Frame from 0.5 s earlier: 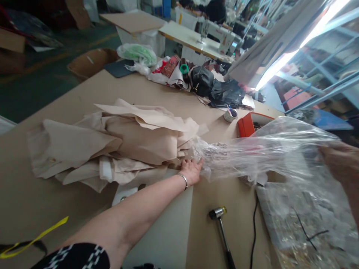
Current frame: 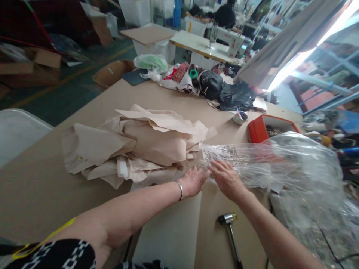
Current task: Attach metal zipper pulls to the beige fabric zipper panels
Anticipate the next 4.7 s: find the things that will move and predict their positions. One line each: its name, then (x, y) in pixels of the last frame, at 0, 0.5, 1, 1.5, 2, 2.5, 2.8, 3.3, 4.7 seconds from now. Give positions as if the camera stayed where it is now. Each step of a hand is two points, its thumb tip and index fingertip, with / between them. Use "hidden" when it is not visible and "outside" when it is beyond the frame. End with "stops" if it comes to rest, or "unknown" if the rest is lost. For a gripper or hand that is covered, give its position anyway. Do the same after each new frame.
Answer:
clear plastic bag of metal zipper pulls: (261, 163) (256, 170) stops
bunch of beige fabric zipper panels: (95, 146) (95, 146) (79, 154) outside outside outside (168, 255) (173, 245) (165, 249)
white power bank: (139, 194) (139, 194) (139, 194) (139, 194) (139, 194) (139, 194) (139, 194) (140, 190) (11, 185)
left hand: (204, 189)/(209, 173) (119, 174)/(126, 172) (79, 133)/(85, 139) unknown
right hand: (216, 172)/(209, 166) (198, 180)/(196, 177) (135, 203)/(137, 201) (35, 239)/(89, 191) outside outside (184, 208)/(187, 212) (193, 212)/(204, 195) (181, 213)/(187, 200)

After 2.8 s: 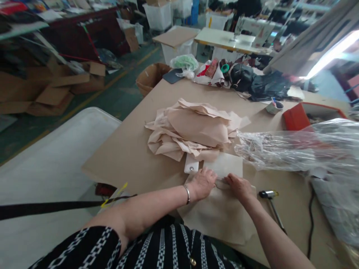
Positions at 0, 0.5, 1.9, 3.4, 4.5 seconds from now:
bunch of beige fabric zipper panels: (219, 209) (221, 203) (214, 207) (225, 200) (224, 198)
white power bank: (192, 164) (192, 161) (117, 150) stops
left hand: (215, 185)/(216, 179) (200, 176)/(201, 169) (139, 150)/(137, 141) (212, 188)/(202, 192) (216, 194)/(215, 199)
right hand: (227, 178)/(229, 182) (235, 181)/(244, 170) (225, 182)/(228, 174) (293, 196)/(293, 177) (306, 225)/(291, 221)

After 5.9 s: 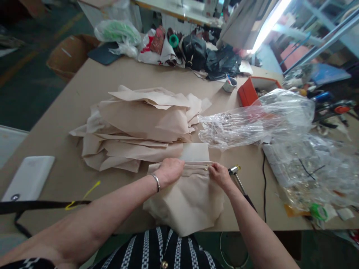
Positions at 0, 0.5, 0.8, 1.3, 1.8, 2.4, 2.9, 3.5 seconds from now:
bunch of beige fabric zipper panels: (188, 194) (167, 186) (172, 188) stops
bunch of beige fabric zipper panels: (154, 98) (154, 98) (160, 106) (167, 74) (194, 110) (154, 203) (173, 244) (179, 197)
left hand: (183, 167)/(180, 170) (180, 184)/(181, 179) (180, 181)/(182, 176) (167, 160)/(171, 159) (198, 170)/(179, 125) (145, 201)/(179, 149) (162, 261)/(164, 250) (176, 170)/(173, 171)
right hand: (210, 169)/(211, 173) (202, 169)/(205, 171) (174, 129)/(174, 120) (178, 76)/(176, 83) (197, 91)/(202, 101) (182, 195)/(156, 190) (206, 245)/(207, 255) (200, 170)/(201, 174)

